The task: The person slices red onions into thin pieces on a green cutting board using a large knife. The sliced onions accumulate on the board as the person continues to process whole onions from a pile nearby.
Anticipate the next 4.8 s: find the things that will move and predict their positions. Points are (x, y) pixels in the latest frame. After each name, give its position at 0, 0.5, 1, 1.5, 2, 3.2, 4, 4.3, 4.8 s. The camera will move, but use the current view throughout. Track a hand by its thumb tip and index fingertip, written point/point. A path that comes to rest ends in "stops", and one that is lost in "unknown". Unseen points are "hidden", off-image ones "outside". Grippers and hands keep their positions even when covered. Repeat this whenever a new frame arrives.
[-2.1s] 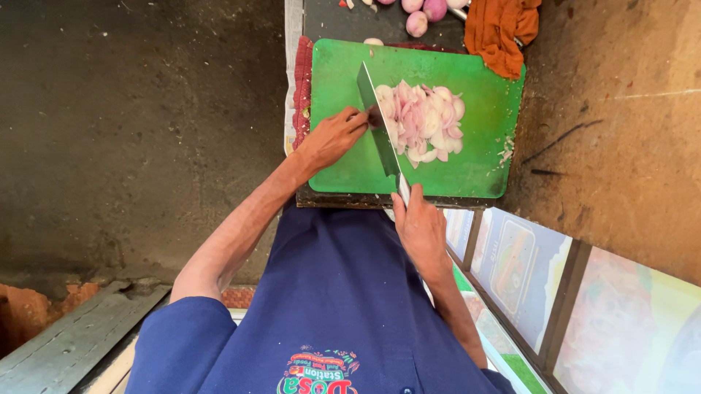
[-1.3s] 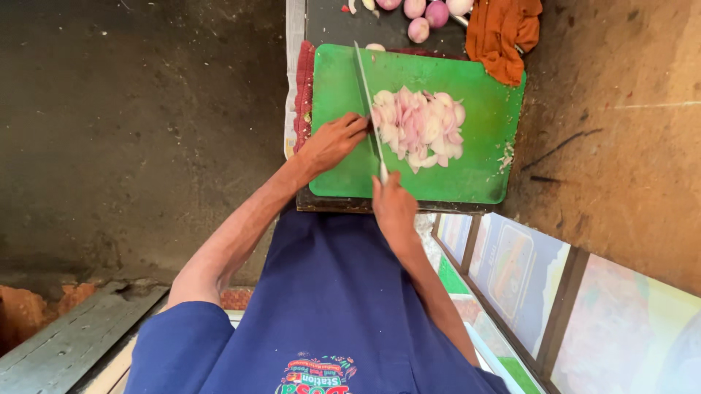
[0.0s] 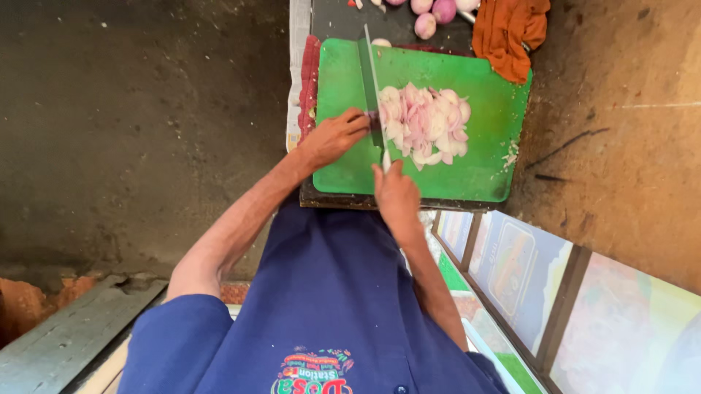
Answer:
large knife with pale handle: (373, 98) (373, 93) (379, 98) (383, 108) (381, 111) (380, 116) (378, 118) (374, 104) (392, 120)
left hand: (355, 140)/(366, 130) (356, 138)/(367, 127) (358, 137)/(368, 128) (359, 140)/(367, 130) (360, 137)/(367, 128) (359, 137)/(367, 126) (360, 136)/(368, 125) (358, 136)/(368, 124) (389, 110)/(389, 102)
right hand: (380, 172)/(400, 177) (380, 168)/(402, 170) (378, 171)/(399, 176) (376, 172)/(395, 180) (377, 171)/(397, 179) (375, 180)/(395, 189) (378, 186)/(397, 194) (372, 171)/(389, 181) (400, 185)/(415, 190)

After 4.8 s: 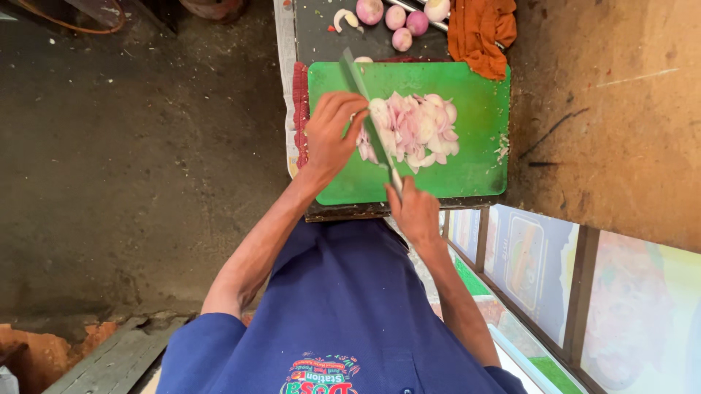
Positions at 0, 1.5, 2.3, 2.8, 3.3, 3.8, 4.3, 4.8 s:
large knife with pale handle: (371, 126) (380, 136) (375, 144) (381, 136) (406, 120) stops
red onion half: (366, 147) (345, 133) (358, 131) (378, 135) (402, 141) (395, 128) (393, 125) (398, 132)
left hand: (362, 116)/(361, 107) (353, 144)/(337, 124) (347, 148)/(356, 135) (375, 149)/(381, 138) (392, 150)/(397, 144) (391, 145)/(393, 138) (384, 141)/(387, 134) (392, 151)/(393, 144)
right hand: (387, 186)/(402, 189) (397, 190)/(412, 196) (389, 200)/(407, 204) (401, 192)/(418, 184) (403, 162)/(404, 153) (400, 159)/(404, 153) (406, 163)/(414, 160) (382, 164)/(393, 162)

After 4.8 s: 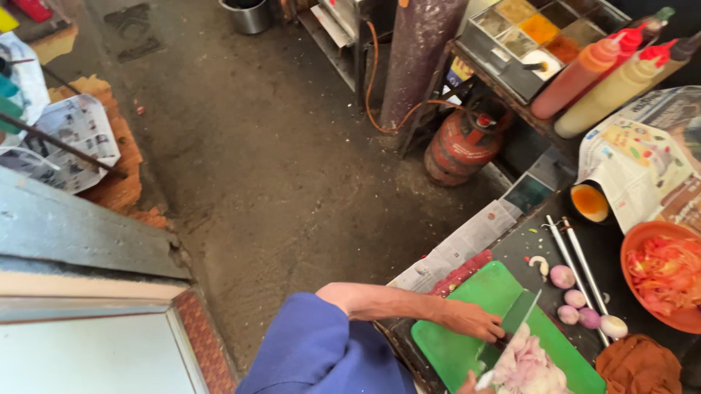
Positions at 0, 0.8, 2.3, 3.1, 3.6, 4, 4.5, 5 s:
large knife with pale handle: (507, 335) (501, 310) (494, 307) (492, 304) (496, 297) (498, 299) (479, 328) (456, 323)
red onion half: (501, 334) (494, 310) (483, 303) (481, 306) (482, 304) (483, 305) hidden hidden
pale peeled onion: (613, 326) (613, 326) (613, 326) (613, 326) (613, 326) (613, 326) (613, 326) (554, 309)
left hand: (482, 339)/(487, 336) (472, 309)/(483, 310) (461, 304)/(472, 305) (463, 306)/(473, 307) (463, 305)/(474, 305) (463, 303)/(475, 306) (542, 287)/(551, 284) (595, 308)/(623, 311)
right hand: (460, 338)/(465, 347) (462, 350)/(467, 372) (452, 339)/(457, 360) (454, 336)/(460, 360) (455, 336)/(460, 359) (456, 332)/(462, 353) (454, 370)/(461, 388) (453, 384)/(466, 393)

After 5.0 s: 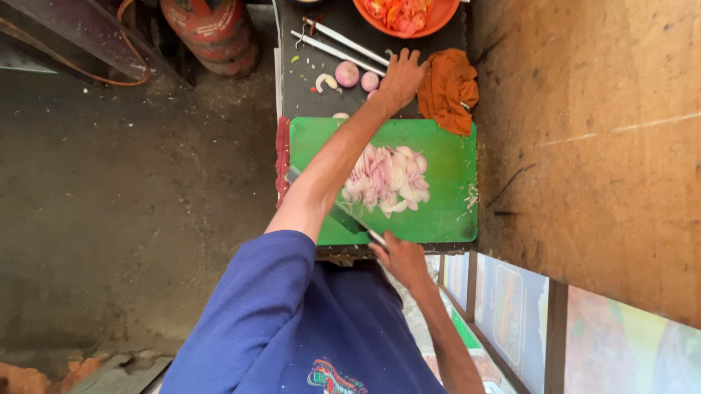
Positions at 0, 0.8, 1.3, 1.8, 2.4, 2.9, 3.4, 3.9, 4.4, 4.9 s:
large knife with pale handle: (335, 210) (346, 177) (326, 180) (326, 178) (337, 177) (339, 192) (336, 184) (333, 181) (332, 177) (329, 170)
pale peeled onion: (377, 109) (315, 178) (316, 178) (316, 177) (326, 182) (332, 181) stops
left hand: (411, 81)/(425, 62) (311, 192)/(305, 171) (309, 189)/(302, 170) (308, 187)/(301, 171) (319, 196)/(320, 175) (315, 200)/(322, 191) stops
right hand: (371, 249)/(386, 243) (363, 240)/(373, 243) (345, 237)/(357, 238) (342, 235)/(360, 238) (356, 230)/(374, 234) (350, 245)/(368, 247) (345, 234)/(364, 238) (342, 232)/(362, 236) (343, 230)/(365, 234) (340, 228)/(360, 230)

